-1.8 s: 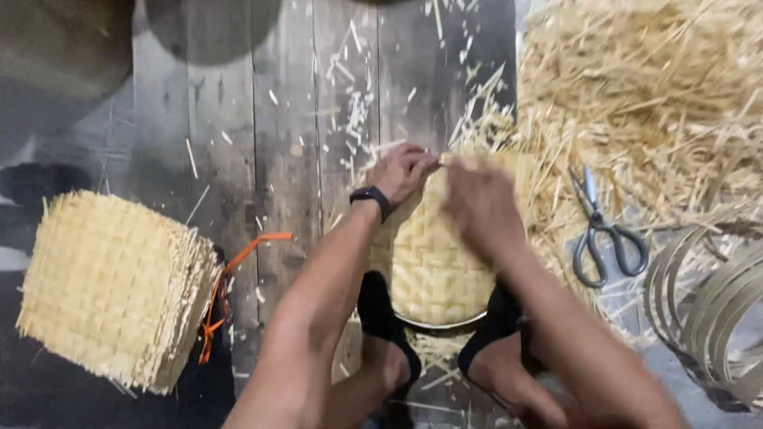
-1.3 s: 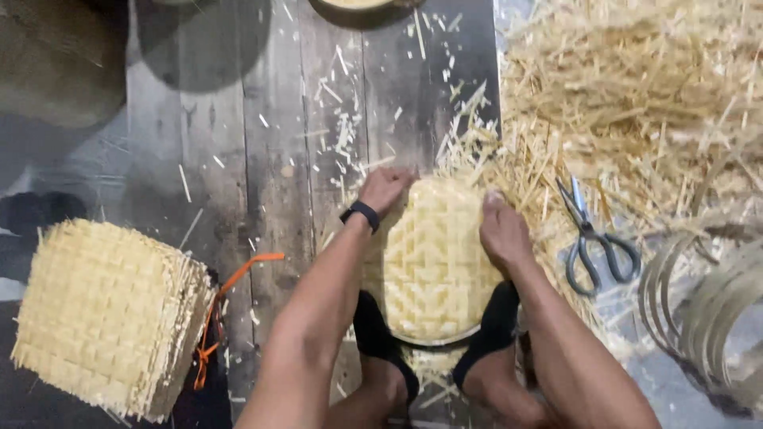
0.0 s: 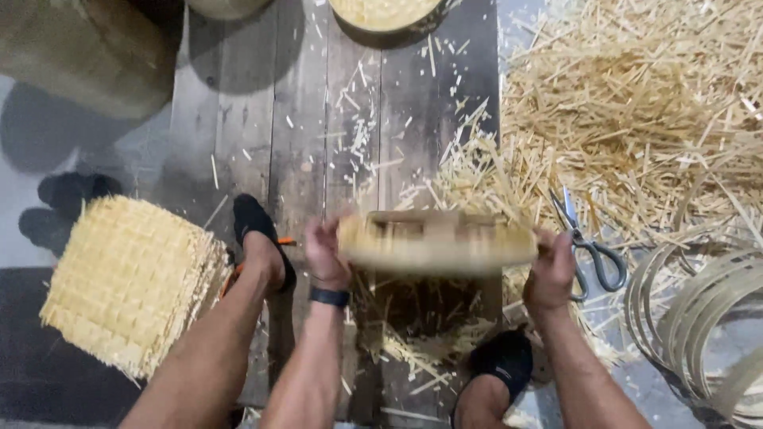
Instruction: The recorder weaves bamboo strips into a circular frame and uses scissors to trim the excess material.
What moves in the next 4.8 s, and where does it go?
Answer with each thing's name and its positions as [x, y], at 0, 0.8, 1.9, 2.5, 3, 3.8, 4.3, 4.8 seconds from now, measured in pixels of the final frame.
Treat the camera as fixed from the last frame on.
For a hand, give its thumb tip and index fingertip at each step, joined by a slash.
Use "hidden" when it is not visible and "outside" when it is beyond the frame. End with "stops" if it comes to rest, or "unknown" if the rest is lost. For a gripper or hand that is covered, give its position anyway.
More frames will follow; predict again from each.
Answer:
round woven bamboo tray: [436, 248] [433, 263] [424, 256] [420, 259] [419, 259] [414, 263] [418, 261] [419, 259]
round wooden mold: [432, 222] [431, 263] [424, 256] [419, 258] [420, 258] [414, 263] [418, 261] [419, 259]
large metal scissors: [578, 242] [569, 261] [514, 232] [511, 231] [510, 234] [503, 232] [485, 223] [489, 226]
left hand: [315, 216]/[349, 215] [475, 245]/[423, 207] [459, 288]/[467, 238] [445, 305]/[457, 260] [444, 312]/[437, 262] [452, 276]/[420, 230] [442, 302]/[443, 238] [421, 313]/[448, 258]
right hand: [560, 232]/[521, 236] [565, 292]/[582, 291] [513, 251]/[535, 241] [519, 246]/[533, 243] [513, 254]/[536, 255] [505, 252]/[534, 243] [496, 242]/[521, 233] [500, 245]/[518, 243]

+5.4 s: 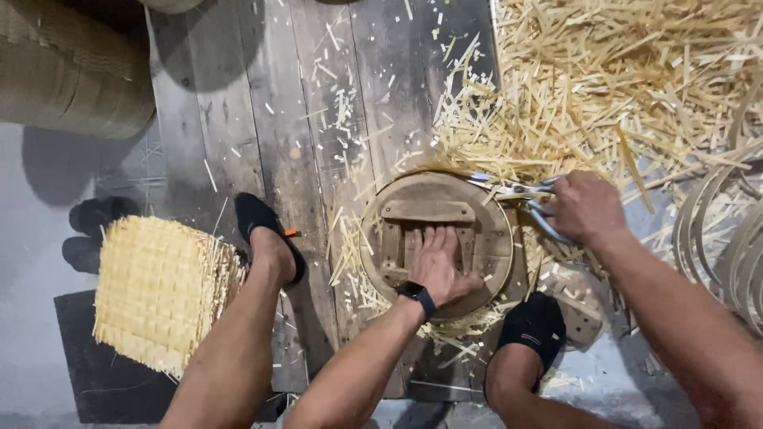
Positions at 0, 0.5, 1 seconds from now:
large metal scissors: [522, 193] [506, 193] [526, 195]
left hand: [478, 279]/[447, 227] [460, 303]/[461, 242] [423, 310]/[462, 264]
right hand: [538, 207]/[555, 198] [523, 205]/[550, 195] [534, 210]/[549, 205]

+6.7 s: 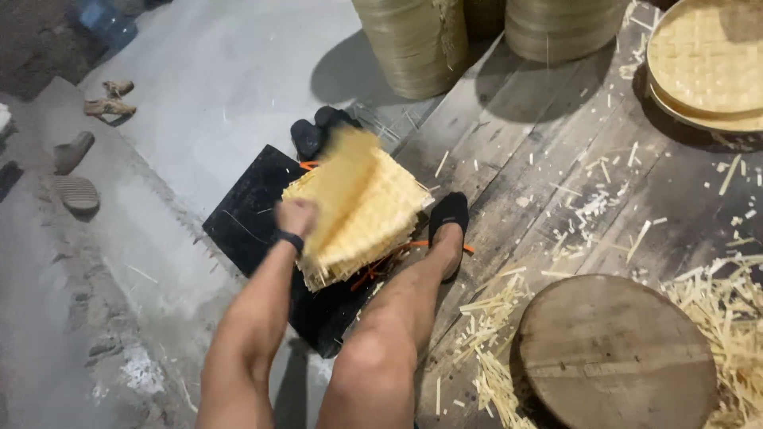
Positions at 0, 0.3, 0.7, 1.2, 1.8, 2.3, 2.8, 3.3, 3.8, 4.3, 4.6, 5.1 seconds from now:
square woven bamboo mat: [339, 191] [353, 45] [609, 366] [606, 357] [626, 353] [598, 353] [611, 364] stops
square woven bamboo mat: [379, 209] [355, 149] [349, 183] stops
thin bamboo hoop: hidden hidden hidden hidden hidden hidden hidden outside outside [680, 345] [667, 389] [668, 345]
left hand: [307, 201]/[307, 206] [336, 90]/[338, 88] [530, 395]/[549, 393] [513, 300]/[496, 297] [541, 312]/[537, 322] [509, 305]/[491, 299] [545, 385]/[594, 352] [547, 392]/[588, 346] [612, 330]/[594, 318] [536, 254]/[543, 270] [565, 242]/[576, 272] [557, 230]/[550, 251]

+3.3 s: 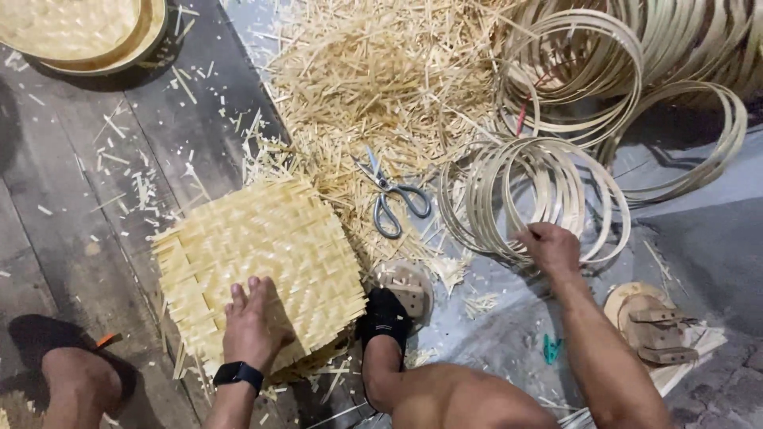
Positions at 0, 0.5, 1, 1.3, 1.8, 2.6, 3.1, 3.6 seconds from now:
thin bamboo hoop: [566, 203] [396, 170] [249, 241] [267, 278] [238, 255] [268, 269] [289, 271] [298, 274]
left hand: [289, 331]/[264, 279] [248, 261]/[244, 260] [109, 311]/[128, 315] [94, 287]/[136, 292] [88, 279]/[109, 299] [169, 302]/[180, 303] [223, 308]/[213, 307] [232, 313]/[226, 311]
right hand: [512, 234]/[528, 233] [448, 273]/[446, 260] [338, 176]/[326, 125] [290, 152]/[280, 153] [297, 166]/[301, 199] [330, 224]/[332, 212] [348, 237]/[351, 228] [354, 240]/[359, 233]

